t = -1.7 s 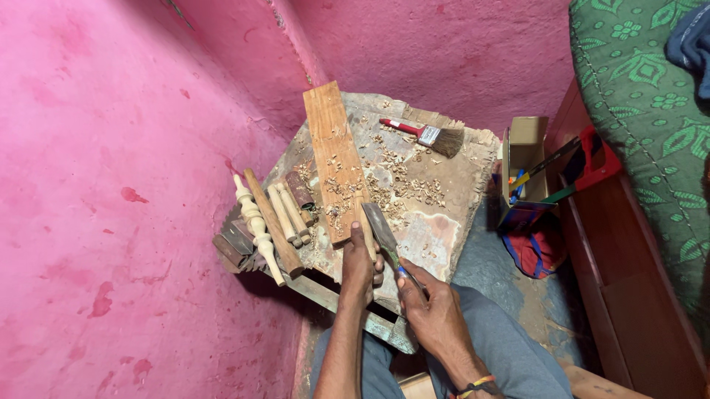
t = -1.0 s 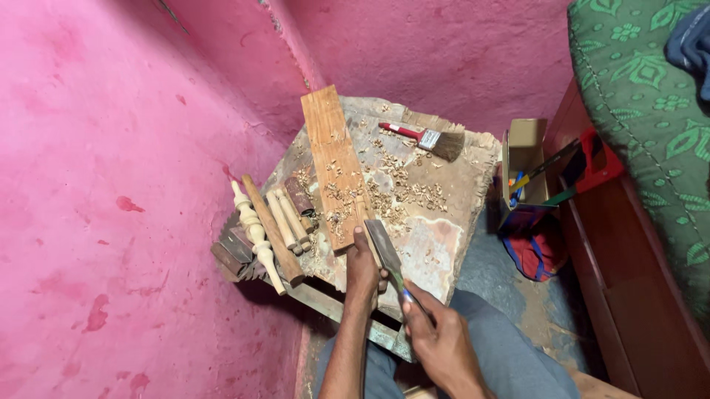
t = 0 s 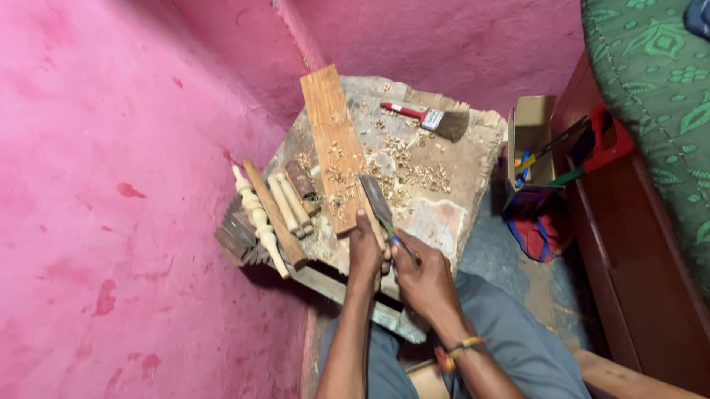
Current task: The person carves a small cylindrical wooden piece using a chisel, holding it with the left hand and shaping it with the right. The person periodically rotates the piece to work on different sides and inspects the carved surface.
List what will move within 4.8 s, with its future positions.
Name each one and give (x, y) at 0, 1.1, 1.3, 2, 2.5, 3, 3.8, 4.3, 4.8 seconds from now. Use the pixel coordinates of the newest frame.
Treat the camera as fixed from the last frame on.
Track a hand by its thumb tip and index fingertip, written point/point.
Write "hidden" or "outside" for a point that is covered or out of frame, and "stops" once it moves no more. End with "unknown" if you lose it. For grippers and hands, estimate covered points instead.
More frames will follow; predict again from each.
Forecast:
wide chisel with wooden handle: (387, 224) (388, 231) (385, 223) (394, 251) (393, 248) (396, 256) (399, 251) (400, 244) (394, 237)
left hand: (358, 218)/(387, 242) (358, 216)/(386, 243) (359, 216)/(376, 224) (353, 209)/(382, 226) (354, 209)/(380, 230) (355, 207)/(382, 227) (357, 207)/(380, 212) (358, 209)/(388, 233) (355, 212)/(379, 233)
right hand: (398, 260)/(398, 241) (400, 267)/(402, 248) (400, 259)/(401, 241) (403, 278)/(404, 259) (407, 285)/(406, 264) (402, 270)/(403, 248) (402, 260)/(403, 237) (404, 256)/(405, 235) (403, 261)/(404, 241)

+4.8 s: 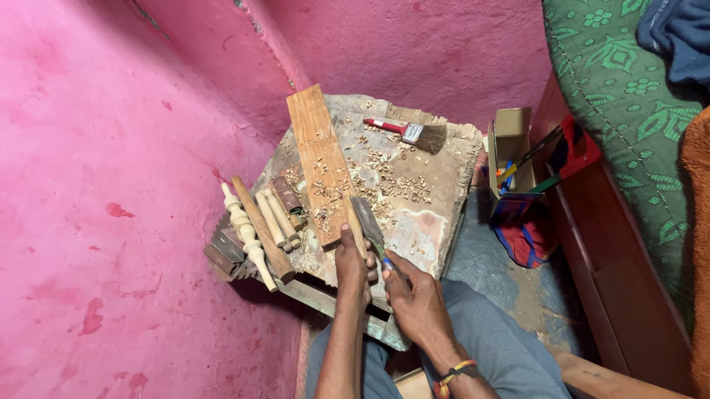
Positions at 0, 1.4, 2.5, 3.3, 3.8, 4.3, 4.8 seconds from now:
wide chisel with wooden handle: (379, 249) (382, 266) (379, 264) (381, 264) stops
right hand: (388, 272)/(390, 252) (392, 297)/(392, 269) (390, 298)/(390, 267) (390, 298)/(390, 264) (390, 298)/(389, 265) (391, 296)/(389, 265) (403, 297)/(396, 265)

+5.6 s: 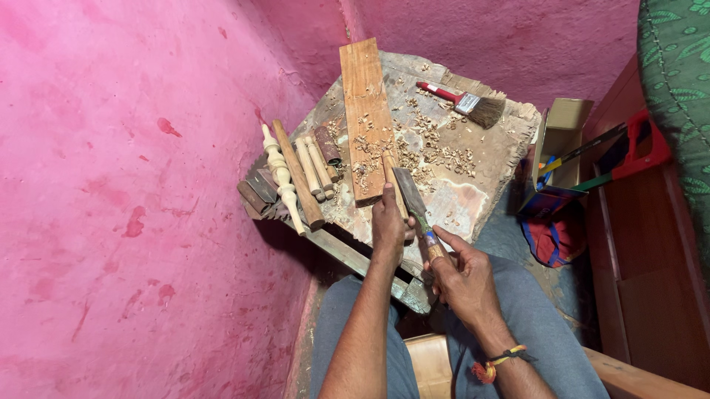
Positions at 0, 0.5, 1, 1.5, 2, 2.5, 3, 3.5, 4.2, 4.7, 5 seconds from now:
wide chisel with wooden handle: (423, 224) (429, 220) (424, 216) (424, 220) (427, 229) (429, 218) (429, 230) (430, 215) (426, 214) (428, 234) (427, 237)
right hand: (435, 259)/(434, 228) (440, 256)/(440, 225) (432, 258)/(435, 223) (431, 248)/(434, 227) (438, 268)/(443, 246) (437, 251)/(442, 229) (434, 246)/(441, 224) (439, 245)/(445, 224) (435, 250)/(439, 229) (435, 262)/(438, 241) (431, 253)/(436, 232)

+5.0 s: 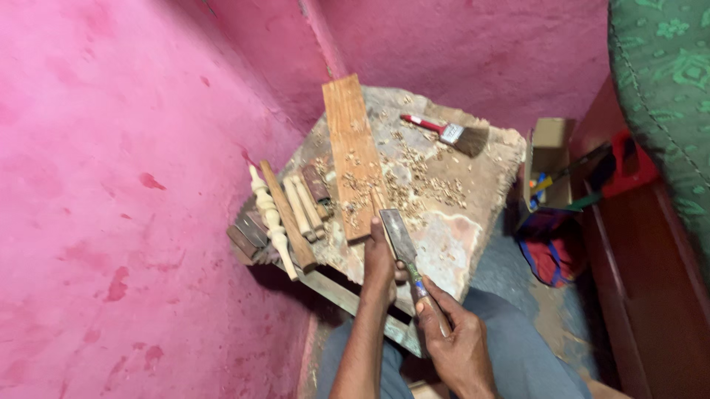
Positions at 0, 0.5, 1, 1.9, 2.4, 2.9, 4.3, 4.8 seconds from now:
wide chisel with wooden handle: (413, 272) (410, 265) (409, 251) (409, 251) (411, 249) (415, 262) (407, 260) (409, 267)
left hand: (371, 212)/(401, 222) (372, 213)/(402, 232) (373, 216)/(401, 230) (373, 214)/(399, 233) (371, 214)/(397, 245) (374, 211)/(399, 235) stops

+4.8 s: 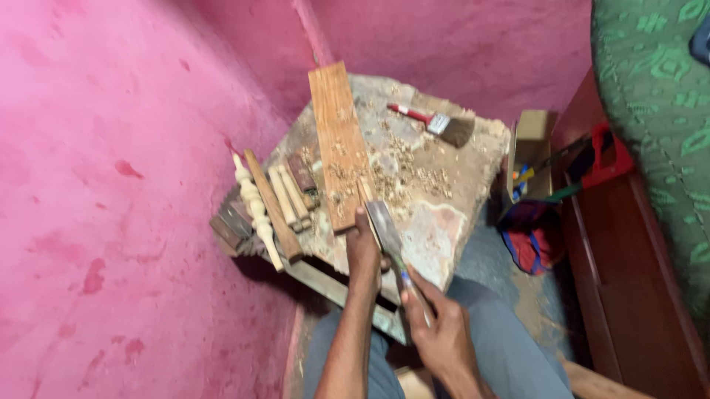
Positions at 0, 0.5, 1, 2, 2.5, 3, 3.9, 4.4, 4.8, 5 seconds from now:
wide chisel with wooden handle: (399, 263) (395, 254) (394, 238) (400, 257) (401, 258) (403, 256) (398, 244) (400, 246) (396, 248) (398, 257)
right hand: (408, 291)/(411, 267) (405, 288)/(410, 265) (407, 281)/(413, 258) (409, 293)/(413, 268) (408, 278)/(412, 253) (404, 272)/(411, 243) (405, 270)/(411, 245) (407, 270)/(411, 248) (406, 283)/(410, 260) (405, 280)/(409, 257)

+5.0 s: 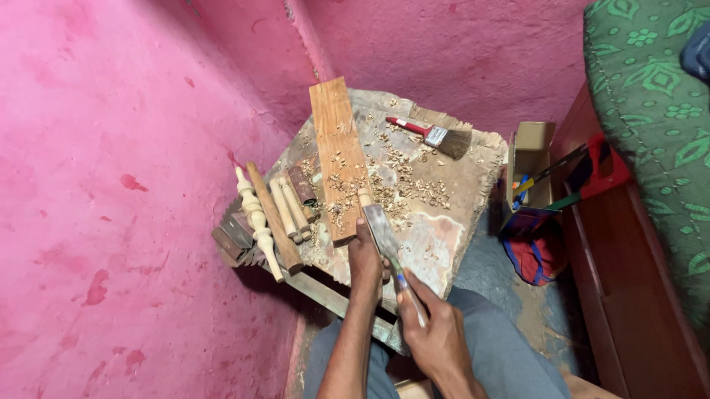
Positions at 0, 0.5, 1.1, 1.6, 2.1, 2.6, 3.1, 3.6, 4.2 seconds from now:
wide chisel with wooden handle: (395, 264) (394, 253) (396, 256) (399, 259) (394, 255) (399, 263) (394, 243) (395, 261) (394, 247)
left hand: (359, 217)/(388, 240) (361, 215)/(387, 241) (361, 215)/(388, 239) (360, 212)/(384, 224) (358, 217)/(386, 231) (361, 219)/(390, 238) (360, 220)/(383, 243) (355, 221)/(383, 237) (360, 220)/(386, 235)

